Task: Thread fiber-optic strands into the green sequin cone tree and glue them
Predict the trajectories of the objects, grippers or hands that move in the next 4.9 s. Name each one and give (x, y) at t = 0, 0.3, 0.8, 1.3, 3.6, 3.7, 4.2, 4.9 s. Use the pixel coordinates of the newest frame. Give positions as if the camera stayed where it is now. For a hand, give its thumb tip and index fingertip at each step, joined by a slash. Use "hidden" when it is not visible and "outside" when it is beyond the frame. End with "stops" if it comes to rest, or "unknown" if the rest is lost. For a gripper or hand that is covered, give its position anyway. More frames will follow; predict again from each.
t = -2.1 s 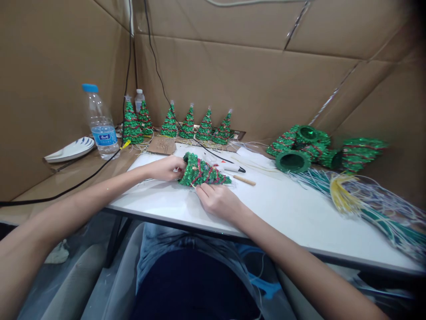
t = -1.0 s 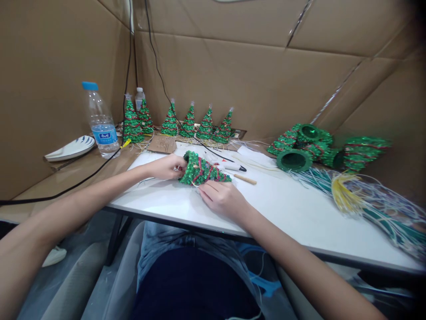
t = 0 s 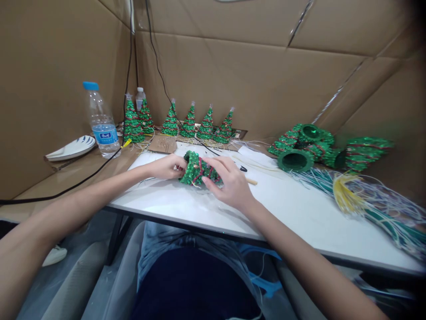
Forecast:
left hand: (183, 174)/(183, 179) (184, 175)/(184, 181) (186, 175)/(188, 177) (188, 176)/(192, 175) (184, 178)/(188, 178) (183, 178)/(186, 177) (179, 174)/(175, 174) (186, 174)/(187, 175)
right hand: (205, 177)/(202, 161) (194, 173)/(184, 158) (197, 166)/(189, 148) (202, 177)/(191, 153) (190, 173)/(188, 155) stops

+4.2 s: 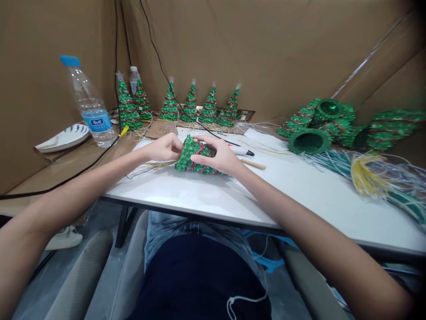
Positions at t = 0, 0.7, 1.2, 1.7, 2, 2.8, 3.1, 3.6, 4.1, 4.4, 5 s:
left hand: (180, 161)/(175, 161) (186, 160)/(188, 162) (189, 162)/(187, 163) (189, 163)/(188, 163) (188, 163)/(187, 163) (186, 164)/(184, 164) (186, 162)/(188, 162) (186, 163)/(188, 162) (188, 165)/(189, 163) (188, 164)/(188, 164) (186, 165)/(184, 163)

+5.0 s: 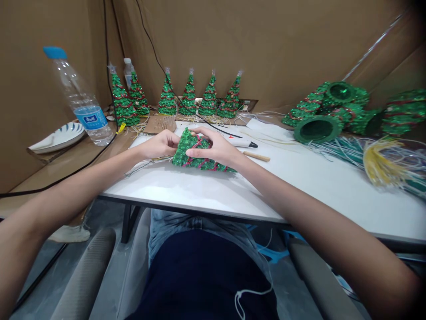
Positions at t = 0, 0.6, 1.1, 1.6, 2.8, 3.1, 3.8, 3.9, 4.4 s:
right hand: (185, 154)/(186, 135) (187, 154)/(186, 133) (186, 153)/(185, 132) (187, 155)/(187, 133) (194, 147)/(186, 132) stops

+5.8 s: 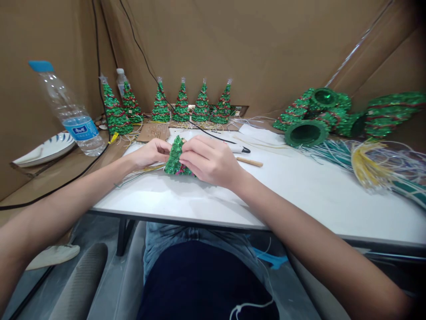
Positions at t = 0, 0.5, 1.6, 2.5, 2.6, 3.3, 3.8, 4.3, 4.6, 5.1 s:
right hand: (183, 160)/(182, 164) (183, 161)/(186, 167) (181, 159)/(170, 148) (181, 157)/(169, 146) (181, 157)/(169, 146) (180, 158)/(169, 148) (178, 159)/(170, 146) (177, 164)/(170, 146) (175, 168)/(169, 146) (180, 163)/(181, 164)

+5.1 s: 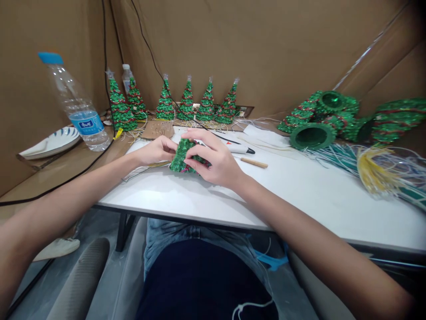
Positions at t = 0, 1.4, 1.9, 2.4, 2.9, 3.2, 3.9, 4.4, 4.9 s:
left hand: (183, 162)/(184, 162) (184, 162)/(184, 163) (182, 163)/(182, 164) (184, 164)/(186, 163) (185, 164)/(184, 164) (184, 164)/(183, 164) (186, 164)/(186, 162) (189, 166)/(187, 164) (190, 168)/(185, 165)
right hand: (187, 161)/(188, 162) (183, 158)/(181, 135) stops

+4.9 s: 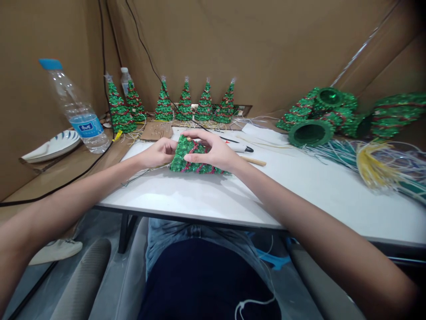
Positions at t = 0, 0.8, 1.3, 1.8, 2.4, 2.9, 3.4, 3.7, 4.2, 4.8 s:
small bunch of thin yellow and white strands: (148, 170) (149, 168) (147, 170) (147, 168) (145, 170) (147, 177) (142, 186) (142, 186) (147, 175) (146, 161)
left hand: (188, 168)/(184, 164) (185, 161)/(186, 162) (182, 164)/(184, 162) (183, 164)/(183, 163) (180, 154)/(167, 161) (183, 153)/(169, 161) (185, 151)/(171, 161) (187, 150)/(169, 160) (182, 154)/(169, 162) (187, 160)/(177, 169)
right hand: (184, 160)/(180, 136) (186, 156)/(179, 134) (184, 165)/(178, 133) (185, 161)/(179, 133) (182, 162)/(180, 136) (181, 162)/(178, 136) (180, 162)/(179, 136) (182, 162)/(179, 136) (187, 166)/(179, 136) (181, 170)/(183, 140)

